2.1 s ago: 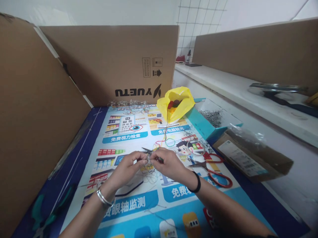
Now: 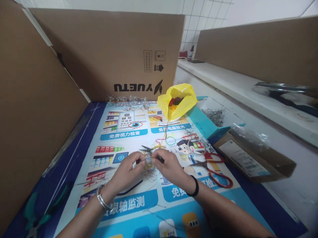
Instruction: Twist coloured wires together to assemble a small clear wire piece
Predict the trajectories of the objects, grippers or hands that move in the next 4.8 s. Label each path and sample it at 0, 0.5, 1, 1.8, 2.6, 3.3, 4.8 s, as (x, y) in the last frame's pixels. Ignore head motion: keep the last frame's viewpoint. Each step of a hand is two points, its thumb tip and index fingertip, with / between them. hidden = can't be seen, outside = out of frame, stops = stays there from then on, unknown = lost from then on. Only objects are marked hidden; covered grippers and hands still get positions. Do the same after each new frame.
silver wire piece with coloured strands: (148, 166) (148, 166) (144, 160) (133, 155) (134, 156) (135, 153) (137, 148)
yellow-handled pliers: (155, 153) (155, 154) (156, 154) (156, 152) (150, 148) (157, 143) (149, 151)
left hand: (145, 161)/(144, 165) (147, 161)/(148, 160) (138, 157)/(137, 157) (124, 146)/(124, 150) (125, 146)/(125, 151) (128, 147)/(128, 151) (130, 149)/(133, 150)
right hand: (155, 160)/(153, 162) (154, 161)/(152, 163) (158, 153)/(155, 155) (161, 152)/(164, 150) (156, 152)/(153, 150) (157, 144)/(155, 143) (146, 155)/(149, 148)

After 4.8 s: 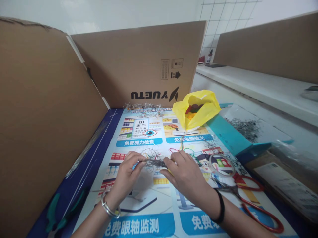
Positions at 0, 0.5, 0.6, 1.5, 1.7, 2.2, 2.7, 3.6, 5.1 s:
silver wire piece with coloured strands: (152, 161) (152, 161) (152, 161) (152, 161) (152, 160) (152, 163) (151, 162) (151, 161) (150, 176)
yellow-handled pliers: (164, 165) (165, 165) (165, 165) (164, 166) (165, 166) (165, 166) (164, 167) (164, 168) (175, 182)
left hand: (145, 161)/(147, 162) (145, 162)/(146, 163) (145, 162)/(147, 163) (145, 162)/(147, 164) (144, 162)/(148, 162) (145, 162)/(148, 163) (143, 162)/(147, 160) (142, 163)/(148, 161) (143, 187)/(149, 186)
right hand: (161, 169)/(165, 162) (161, 169)/(165, 162) (161, 169)/(165, 162) (163, 169)/(164, 162) (163, 170)/(165, 163) (162, 169)/(168, 167) (162, 169)/(166, 166) (161, 171)/(165, 166) (162, 175)/(157, 191)

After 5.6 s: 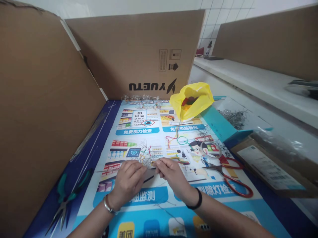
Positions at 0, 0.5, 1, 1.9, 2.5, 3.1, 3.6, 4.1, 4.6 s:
left hand: (142, 172)/(148, 169) (139, 166)/(139, 158) (139, 163)/(136, 154) (138, 165)/(142, 159) (139, 164)/(140, 160) (139, 163)/(139, 159) (140, 161)/(139, 158) (140, 163)/(140, 160) (140, 165)/(141, 161)
right hand: (157, 161)/(156, 170) (154, 165)/(157, 177) (155, 166)/(157, 176) (154, 166)/(155, 176) (156, 165)/(154, 169) (157, 165)/(156, 168) (158, 162)/(158, 165) (158, 165)/(153, 166) (155, 167)/(152, 168)

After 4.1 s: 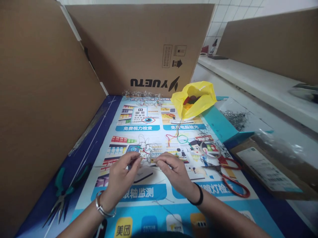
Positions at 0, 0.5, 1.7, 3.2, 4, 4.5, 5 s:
silver wire piece with coloured strands: (146, 152) (146, 153) (145, 153) (151, 153) (149, 157) (147, 155) (141, 146)
left hand: (140, 160)/(140, 156) (140, 162)/(141, 157) (141, 164)/(141, 163) (143, 168)/(146, 167) (143, 166)/(143, 165) (144, 161)/(140, 161) (135, 150)/(131, 151)
right hand: (158, 162)/(154, 163) (155, 165)/(152, 166) (159, 162)/(158, 168) (161, 163)/(158, 165) (160, 165)/(155, 166) (154, 158)/(156, 164) (183, 137)/(184, 144)

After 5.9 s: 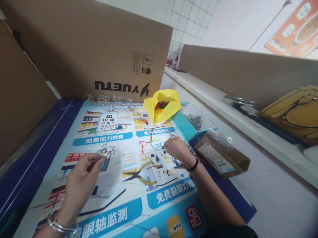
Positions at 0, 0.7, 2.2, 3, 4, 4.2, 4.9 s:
silver wire piece with coloured strands: (107, 151) (111, 154) (117, 156) (120, 160) (120, 164) stops
short thin silver wire: hidden (164, 143) (121, 162) hidden hidden hidden hidden
left hand: (105, 159)/(101, 157) (107, 160)/(103, 158) (113, 167)/(114, 166) (114, 168)/(117, 169) (115, 170)/(121, 169) (114, 170)/(122, 168) (114, 170)/(115, 170)
right hand: (167, 145)/(168, 149) (170, 144)/(168, 143) (124, 162)/(121, 161) (125, 162)/(120, 164) (124, 165)/(120, 166) (124, 164)/(120, 164) (122, 167)/(119, 166)

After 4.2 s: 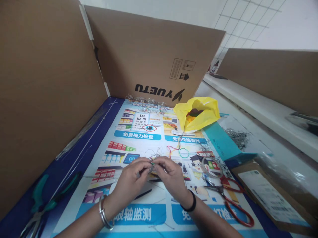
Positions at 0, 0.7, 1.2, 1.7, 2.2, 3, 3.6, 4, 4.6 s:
silver wire piece with coloured strands: (153, 163) (152, 163) (152, 166) (149, 173) (147, 180) (148, 177) (148, 176) (146, 180) (147, 183)
left hand: (148, 168)/(154, 168) (147, 168)/(148, 168) (145, 167)/(149, 167) (140, 171)/(145, 174) (148, 171)/(141, 182) (149, 165)/(147, 172) (147, 167)/(146, 168) (149, 168)/(145, 167) (149, 173)/(146, 171)
right hand: (156, 165)/(153, 164) (154, 167)/(151, 165) (156, 167)/(151, 167) (154, 169)/(148, 168) (153, 174)/(146, 178) (155, 170)/(150, 170) (155, 169)/(150, 169) (153, 171)/(148, 166) (154, 170)/(148, 175)

